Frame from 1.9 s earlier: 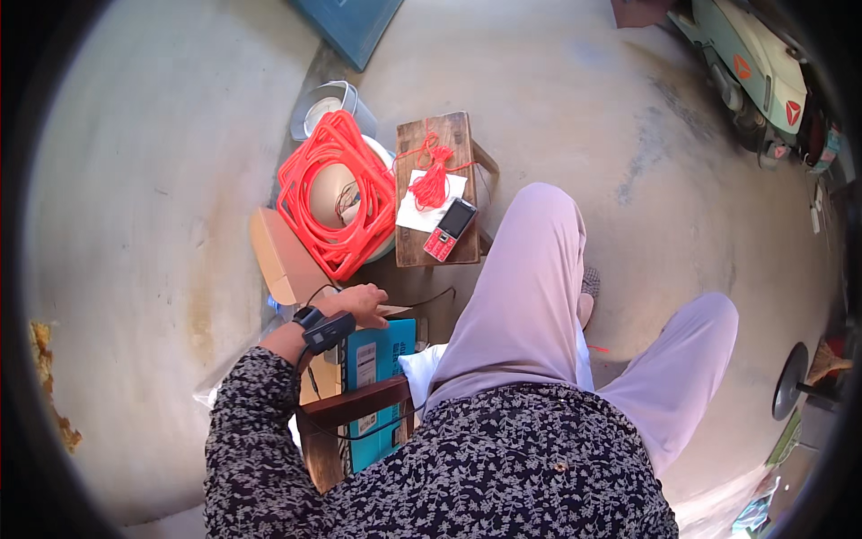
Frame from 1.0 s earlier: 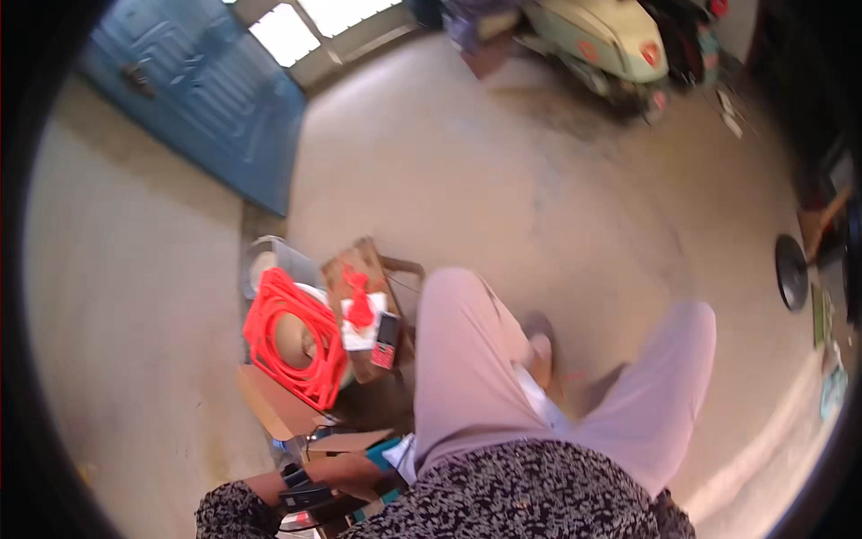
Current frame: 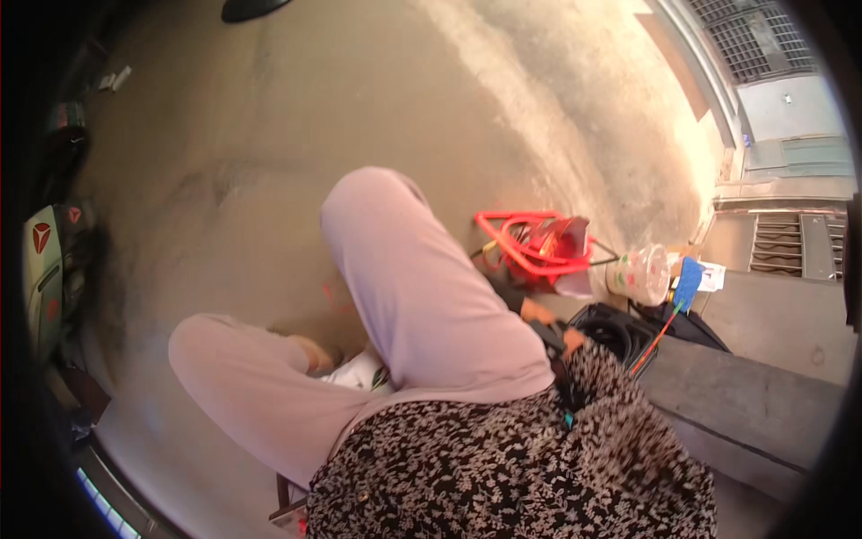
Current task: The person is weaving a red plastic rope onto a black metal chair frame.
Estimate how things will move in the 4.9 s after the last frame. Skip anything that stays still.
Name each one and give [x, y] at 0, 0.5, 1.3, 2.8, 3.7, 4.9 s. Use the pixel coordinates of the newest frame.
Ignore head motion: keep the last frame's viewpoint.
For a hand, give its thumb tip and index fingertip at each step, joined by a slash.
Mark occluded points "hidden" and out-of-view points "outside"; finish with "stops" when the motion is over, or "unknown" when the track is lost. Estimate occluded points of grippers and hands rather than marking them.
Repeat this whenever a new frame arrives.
black metal chair frame partly wrapped in red rope: [539, 243] [530, 243] [584, 249] [229, 371] [247, 399] [251, 391]
left hand: [315, 459]/[312, 457] [313, 451]/[310, 448] outside [257, 344]/[277, 328] [298, 371]/[323, 365] [284, 361]/[299, 357]
right hand: [489, 285]/[487, 285] [562, 257]/[548, 263] [587, 251]/[570, 252] [296, 391]/[282, 368] [323, 375]/[302, 353] [319, 318]/[324, 318]

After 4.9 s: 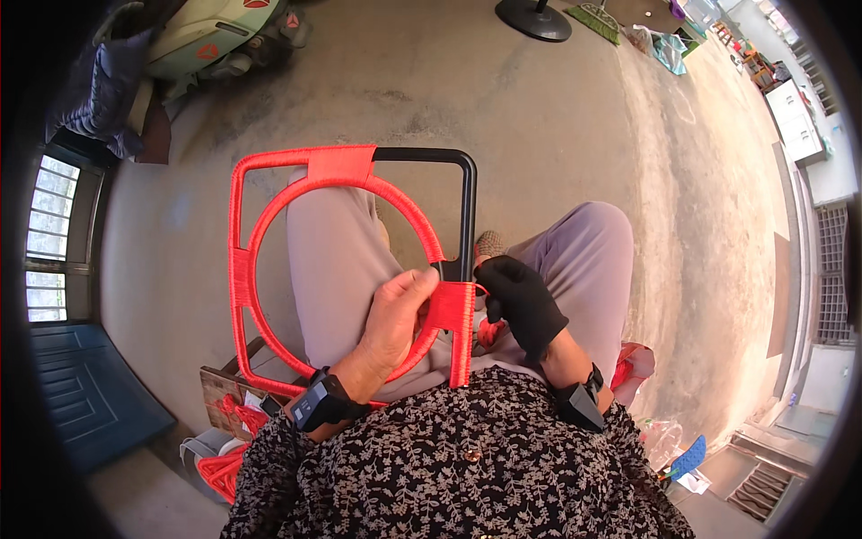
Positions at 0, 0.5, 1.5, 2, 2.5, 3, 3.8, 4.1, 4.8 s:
black metal chair frame partly wrapped in red rope: [350, 272] [349, 273] [334, 271] [306, 289] [305, 279] [317, 270] [307, 283] [310, 279] [327, 261]
small bundle of red plastic rope: [245, 415] [245, 415] [245, 415] [245, 415] [245, 415] [245, 415] [227, 414] [175, 431] [454, 263]
left hand: [429, 272]/[442, 281] [440, 279]/[449, 275] [440, 261]/[425, 245] [430, 256]/[442, 266] [427, 272]/[435, 281] [256, 328]/[258, 318] [219, 417]/[222, 416] [162, 438]/[162, 426] [460, 282]/[441, 248]
right hand: [489, 266]/[483, 272] [461, 282]/[454, 287] [480, 279]/[467, 268] [484, 286]/[470, 268] [463, 301]/[459, 293] [460, 300]/[452, 293] [458, 294]/[452, 290] [456, 291]/[449, 287] [496, 275]/[499, 237]

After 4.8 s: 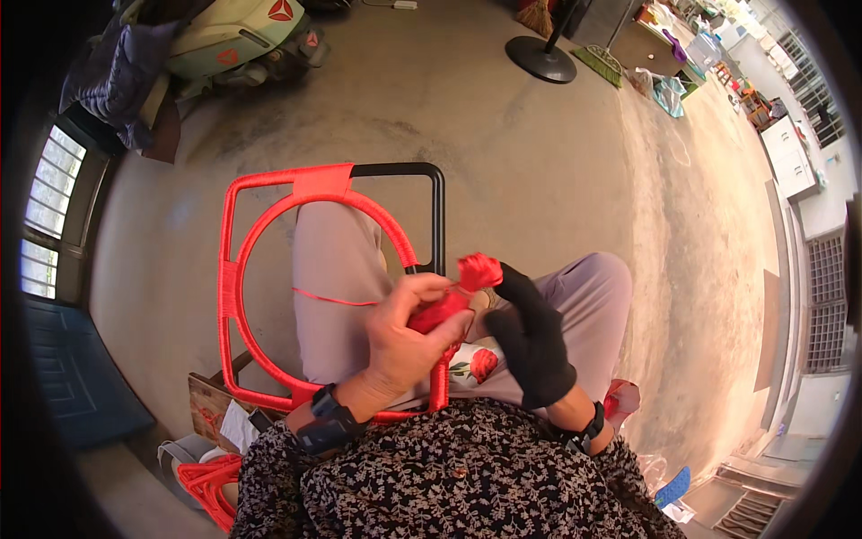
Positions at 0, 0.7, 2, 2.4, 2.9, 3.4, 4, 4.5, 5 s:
black metal chair frame partly wrapped in red rope: [331, 286] [336, 289] [188, 130] [376, 269] [431, 272] [428, 270] [435, 270] [430, 290] [433, 285]
small bundle of red plastic rope: [451, 296] [648, 326] [533, 322] [522, 314] [427, 323] [413, 324] [423, 295] [407, 341] [428, 316]
left hand: [456, 315]/[440, 282] [471, 337]/[467, 329] unknown
right hand: [491, 310]/[495, 274] [677, 298]/[667, 297] [527, 291]/[521, 286] [491, 313]/[493, 298] [423, 318]/[401, 295] [419, 317]/[404, 295] [400, 316]/[405, 308] [388, 364]/[398, 360] [396, 316]/[396, 321]

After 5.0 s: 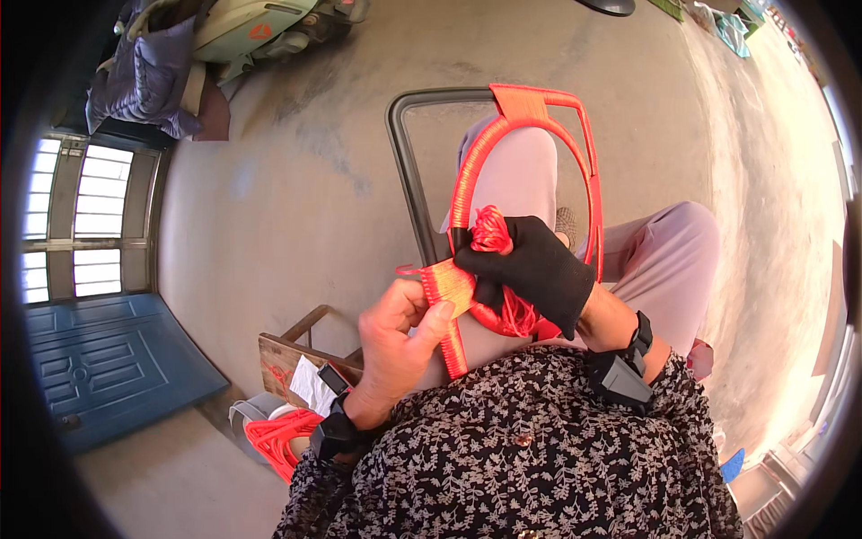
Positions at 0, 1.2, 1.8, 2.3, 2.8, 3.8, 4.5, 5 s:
black metal chair frame partly wrapped in red rope: [505, 222] [503, 198] [497, 193] [496, 196] [500, 193] [501, 202] [504, 203] [563, 215]
small bundle of red plastic rope: [498, 256] [519, 233] [498, 264] [483, 285] [500, 253] [525, 254] [526, 245] [643, 324]
left hand: [441, 302]/[437, 299] [433, 265]/[436, 247] [447, 262]/[481, 232] [445, 268]/[485, 238] [445, 269]/[483, 239] [445, 268]/[480, 235] [426, 251]/[428, 269] [464, 324]/[534, 300]
right hand: [464, 257]/[464, 263] [497, 241]/[492, 214] [499, 251]/[467, 222] [495, 257]/[471, 225] [491, 251]/[471, 215] [485, 261]/[495, 249] [479, 259]/[484, 232] [679, 296]/[635, 296]

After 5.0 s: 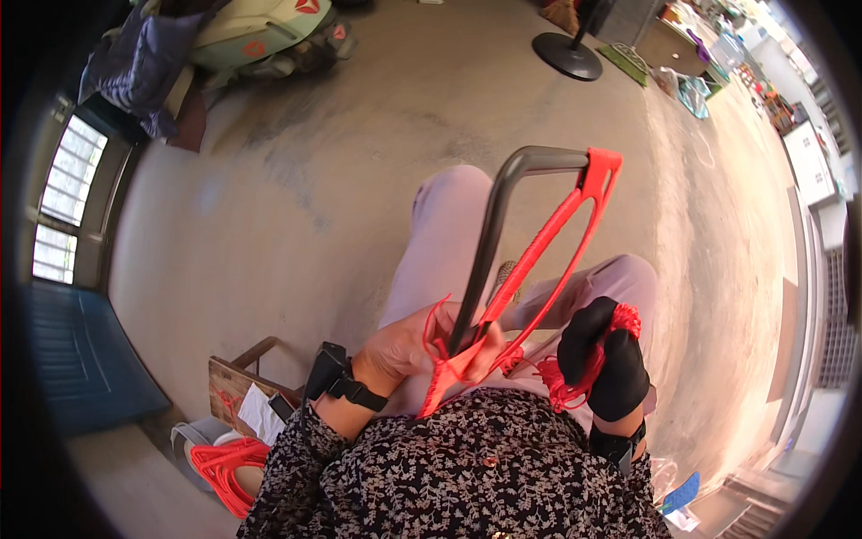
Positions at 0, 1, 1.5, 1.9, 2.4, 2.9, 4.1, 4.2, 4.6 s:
black metal chair frame partly wrapped in red rope: [523, 269] [471, 214] [420, 273] [405, 280] [403, 276] [412, 277] [426, 281] [429, 286] [422, 286]
small bundle of red plastic rope: [587, 358] [615, 341] [560, 338] [548, 333] [601, 343] [610, 357] [518, 364] [471, 275] [462, 275]
left hand: [436, 355]/[494, 339] [569, 284]/[567, 275] [514, 312]/[519, 311] [515, 320]/[513, 303] [489, 287]/[492, 295] [480, 292]/[482, 293] [513, 310]/[517, 314] [512, 307]/[523, 319] [437, 263]/[512, 310]
right hand: [618, 334]/[580, 337] [599, 313]/[589, 318] [531, 334]/[534, 335] [547, 298]/[535, 317] [639, 298]/[618, 296] [644, 335]/[637, 327] [503, 338]/[496, 326] [498, 308]/[480, 292] [486, 286]/[468, 239]

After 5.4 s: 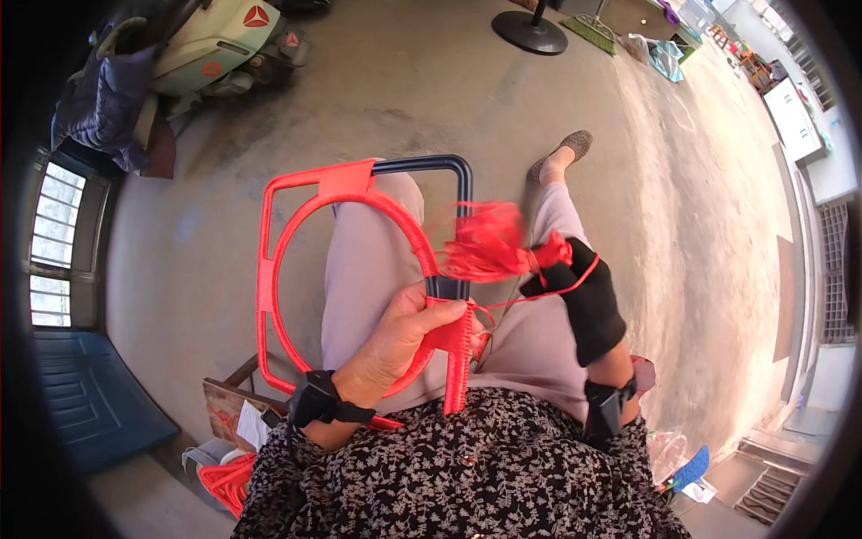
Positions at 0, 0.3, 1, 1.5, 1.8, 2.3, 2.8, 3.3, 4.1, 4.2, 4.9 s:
small bundle of red plastic rope: [501, 248] [608, 309] [504, 300] [516, 319] [521, 311] [520, 301] [521, 282] [553, 257] [510, 331] [518, 320] [525, 327]
left hand: [461, 302]/[471, 292] [455, 297]/[467, 299] [453, 295]/[462, 296] [452, 287]/[469, 291] [458, 289]/[476, 288] [463, 292]/[478, 291] [466, 295]/[479, 293] [460, 280]/[470, 286] [457, 279]/[471, 294] [459, 281]/[472, 296] [468, 297]/[481, 300]
right hand: [546, 265]/[537, 256] [626, 315]/[622, 301] [480, 301]/[480, 283] [482, 319]/[491, 311] [480, 316]/[495, 314] [493, 306]/[496, 280] [502, 281]/[507, 259] [526, 254]/[524, 222] [497, 311]/[481, 294] [493, 316]/[483, 313] [559, 267]/[549, 297]

